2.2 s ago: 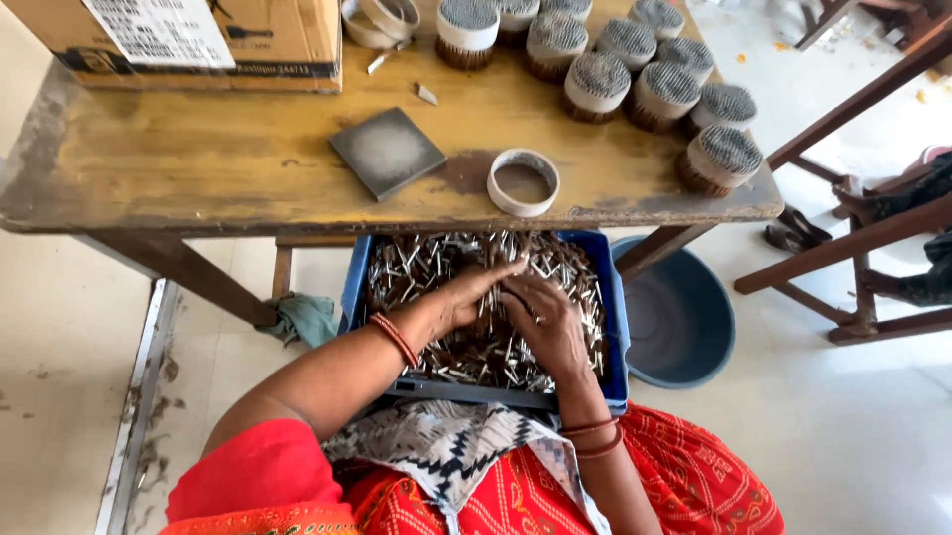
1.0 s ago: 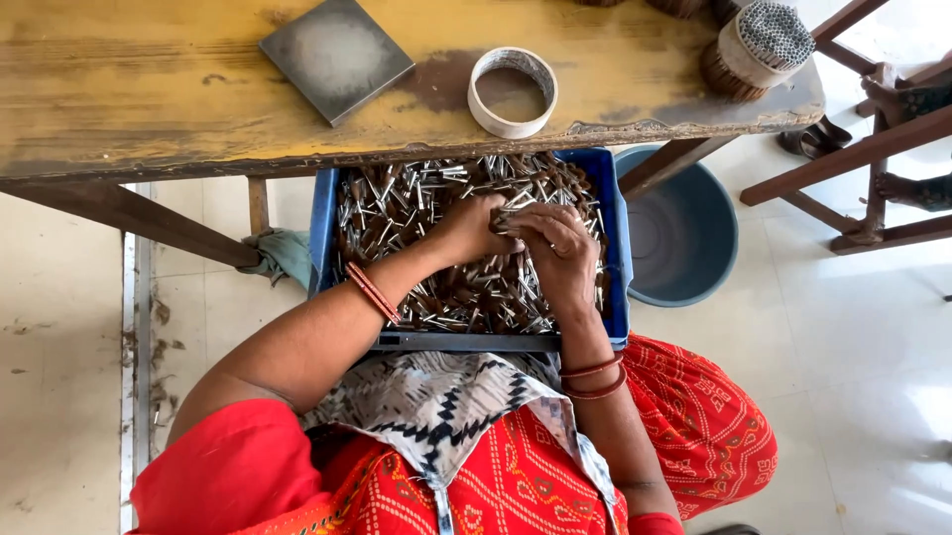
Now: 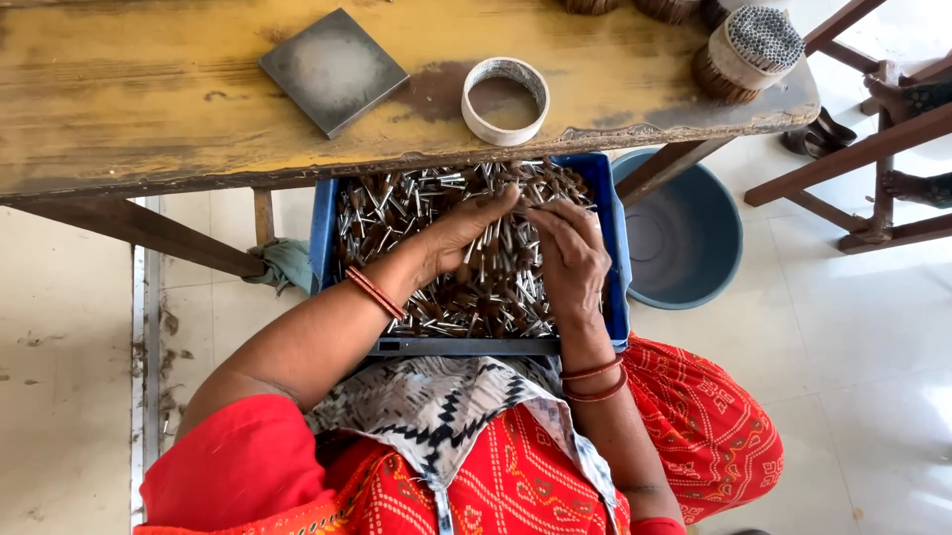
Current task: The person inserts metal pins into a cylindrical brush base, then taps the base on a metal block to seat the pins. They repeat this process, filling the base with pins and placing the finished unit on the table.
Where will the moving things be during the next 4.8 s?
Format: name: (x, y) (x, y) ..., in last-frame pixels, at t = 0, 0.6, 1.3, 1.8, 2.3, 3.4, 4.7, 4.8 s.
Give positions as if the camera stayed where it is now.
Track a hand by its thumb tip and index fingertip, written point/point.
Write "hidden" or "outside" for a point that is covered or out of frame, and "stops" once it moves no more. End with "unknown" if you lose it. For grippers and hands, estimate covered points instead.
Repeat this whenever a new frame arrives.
bunch of metal pins with brown bristles: (501, 223) (497, 212) (501, 213) (503, 233) (493, 204) (503, 226) (499, 210) (492, 211)
left hand: (517, 206)/(524, 213) (520, 231)/(513, 219) (524, 240)/(521, 221) (524, 250)/(532, 225) (509, 189)/(515, 191) (517, 250)/(531, 217) (518, 203)/(525, 200) (516, 204)/(524, 193)
right hand: (536, 223)/(534, 209) (532, 225)/(528, 210) (528, 231)/(517, 219) (485, 254)/(517, 181) (533, 226)/(523, 212) (475, 263)/(513, 180) (538, 227)/(534, 211) (507, 241)/(513, 215)

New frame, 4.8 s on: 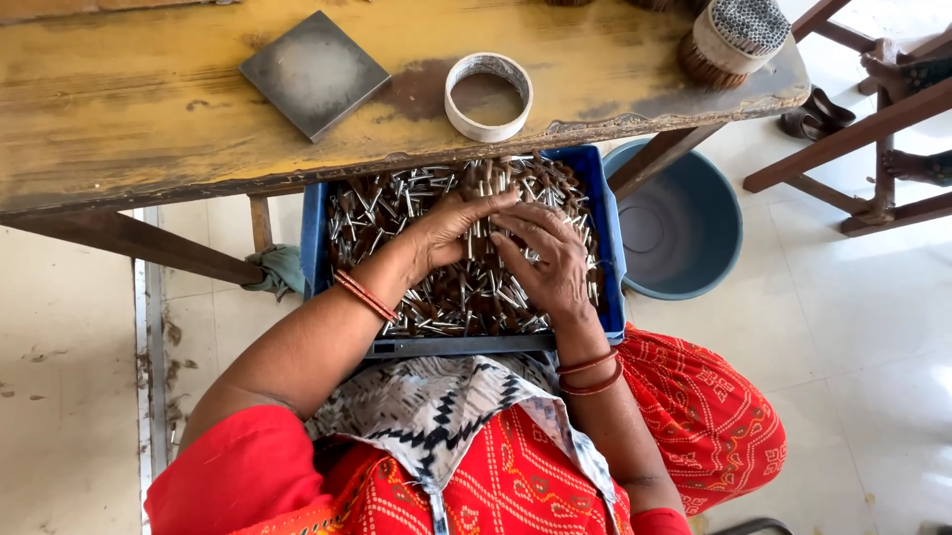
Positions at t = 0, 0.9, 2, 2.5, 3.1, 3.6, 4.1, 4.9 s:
bunch of metal pins with brown bristles: (485, 205) (490, 205) (496, 226) (498, 197) (472, 203) (487, 194) (506, 194) (488, 198)
left hand: (509, 197)/(517, 186) (507, 232)/(498, 213) (515, 255)/(526, 231) (508, 235)/(496, 212) (492, 177)/(501, 184) (507, 186)/(513, 188) (522, 227)/(511, 189) (513, 206)/(510, 191)
right hand: (498, 235)/(503, 208) (514, 228)/(505, 212) (475, 262)/(488, 191) (512, 227)/(515, 211) (509, 237)/(486, 211) (491, 240)/(496, 214) (509, 215)/(530, 180) (505, 223)/(507, 211)

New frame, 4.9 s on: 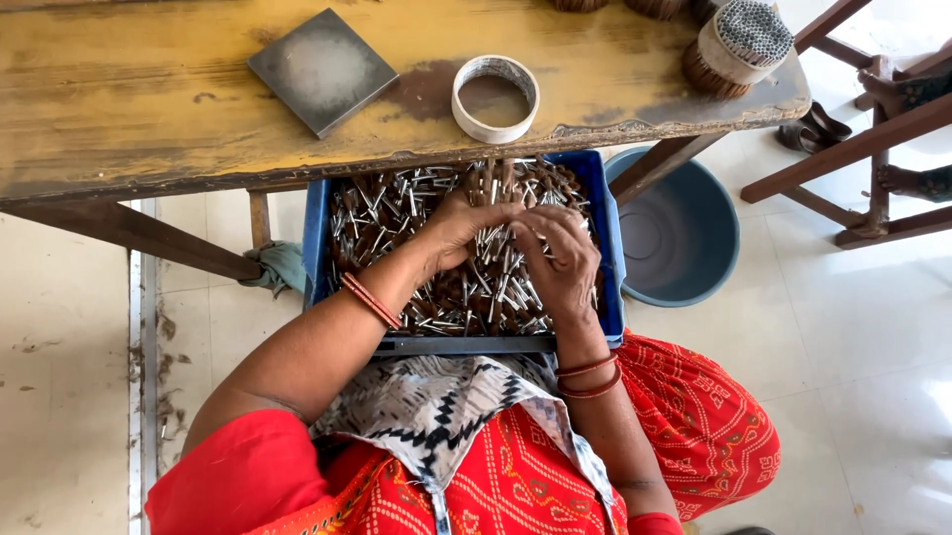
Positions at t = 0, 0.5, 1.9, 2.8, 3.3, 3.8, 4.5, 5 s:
bunch of metal pins with brown bristles: (494, 202) (506, 216) (501, 209) (497, 196) (499, 197) (497, 206) (499, 203) (501, 227)
left hand: (518, 211)/(516, 196) (532, 232)/(542, 209) (514, 225)/(509, 211) (516, 196)/(524, 193) (520, 232)/(509, 194) (517, 204)/(525, 199) (521, 221)/(516, 195) (520, 257)/(532, 230)
right hand: (512, 227)/(515, 215) (569, 209)/(555, 206) (486, 254)/(502, 200) (530, 221)/(530, 207) (517, 223)/(521, 203) (534, 218)/(537, 208) (531, 220)/(536, 209) (484, 257)/(505, 183)

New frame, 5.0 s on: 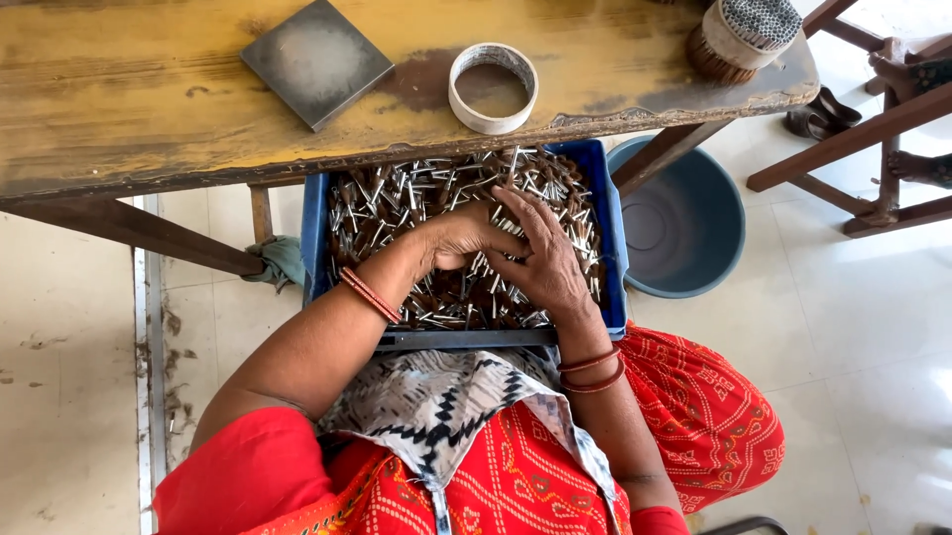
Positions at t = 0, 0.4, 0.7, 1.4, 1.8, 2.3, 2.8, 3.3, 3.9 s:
bunch of metal pins with brown bristles: (503, 221) (478, 191) (478, 193) (509, 214) (490, 199) (484, 195) (485, 191) (495, 196) (494, 194)
left hand: (522, 251)/(534, 224) (505, 188)/(507, 182) (497, 176)/(506, 177) (529, 236)/(541, 206) (518, 207)/(517, 187) (503, 176)/(515, 182) (514, 192)/(517, 187) (520, 209)/(524, 180) (517, 211)/(514, 190)
right hand: (484, 252)/(505, 177) (502, 237)/(514, 179) (494, 244)/(481, 225) (485, 249)/(524, 168) (529, 215)/(536, 201) (497, 247)/(477, 224) (504, 235)/(503, 215) (509, 226)/(546, 171) (514, 221)/(526, 199)

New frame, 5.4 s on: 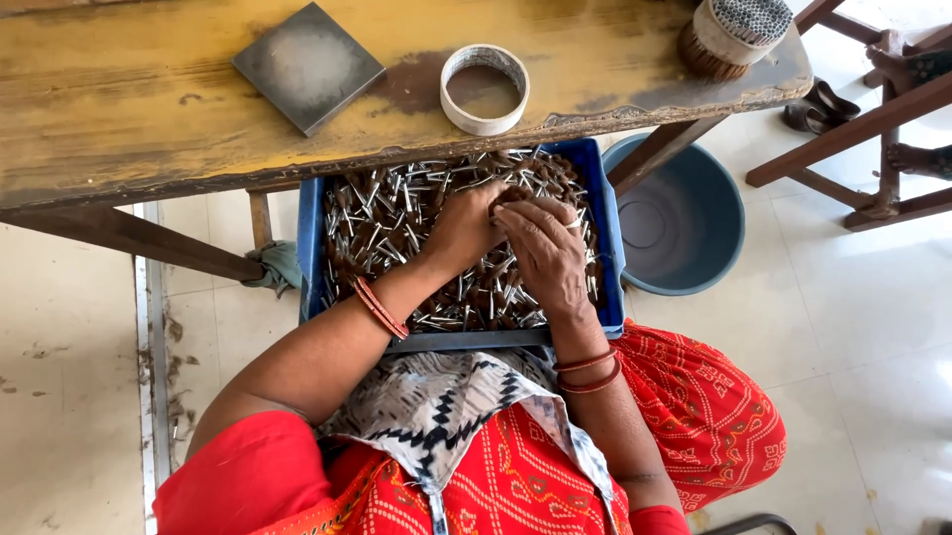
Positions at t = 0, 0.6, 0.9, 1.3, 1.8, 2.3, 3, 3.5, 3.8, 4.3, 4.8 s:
bunch of metal pins with brown bristles: (510, 205) (504, 194) (494, 193) (497, 195) (485, 191) (486, 189) (498, 209) (479, 193) (480, 190) (498, 218) (501, 216)
left hand: (510, 215)/(512, 191) (519, 212)/(513, 201) (517, 197)/(516, 185) (511, 209)/(507, 191) (497, 172)/(509, 178) (509, 184)/(509, 172) (514, 194)/(518, 185) (501, 179)/(498, 171) (496, 173)/(500, 170) (517, 228)/(522, 201) (521, 241)/(537, 205)
right hand: (504, 224)/(504, 200) (512, 224)/(511, 208) (519, 218)/(519, 203) (505, 230)/(507, 216) (501, 238)/(482, 211) (514, 219)/(514, 207) (536, 209)/(532, 203) (482, 259)/(494, 196) (498, 243)/(489, 223) (471, 262)/(495, 187) (475, 261)/(498, 181)

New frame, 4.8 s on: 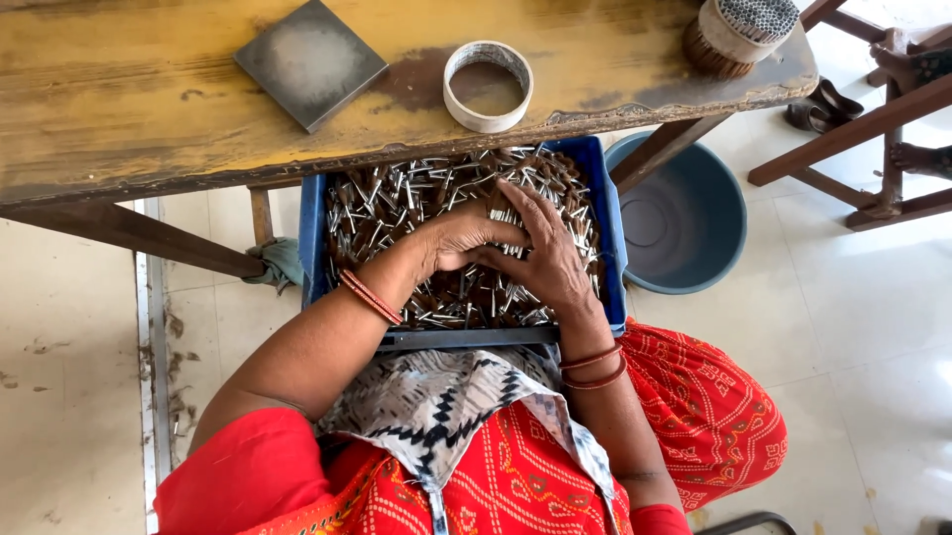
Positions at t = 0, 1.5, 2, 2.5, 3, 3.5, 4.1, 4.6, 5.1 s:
bunch of metal pins with brown bristles: (503, 215) (529, 227) (527, 227) (501, 219) (499, 208) (502, 218) (508, 209) (516, 209) (564, 206)
left hand: (523, 241)/(538, 205) (527, 241)/(554, 167) (531, 246)/(553, 180) (519, 237)/(526, 206) (521, 241)/(533, 204) (525, 244)/(537, 206) (520, 243)/(521, 205) (519, 236)/(515, 154) (513, 168)/(501, 99)
right hand: (477, 261)/(500, 181) (545, 199)/(541, 196) (544, 200)/(543, 198) (477, 254)/(510, 179) (476, 261)/(502, 173) (487, 254)/(499, 178) (491, 256)/(494, 176) (512, 227)/(525, 176) (589, 155)/(570, 171)

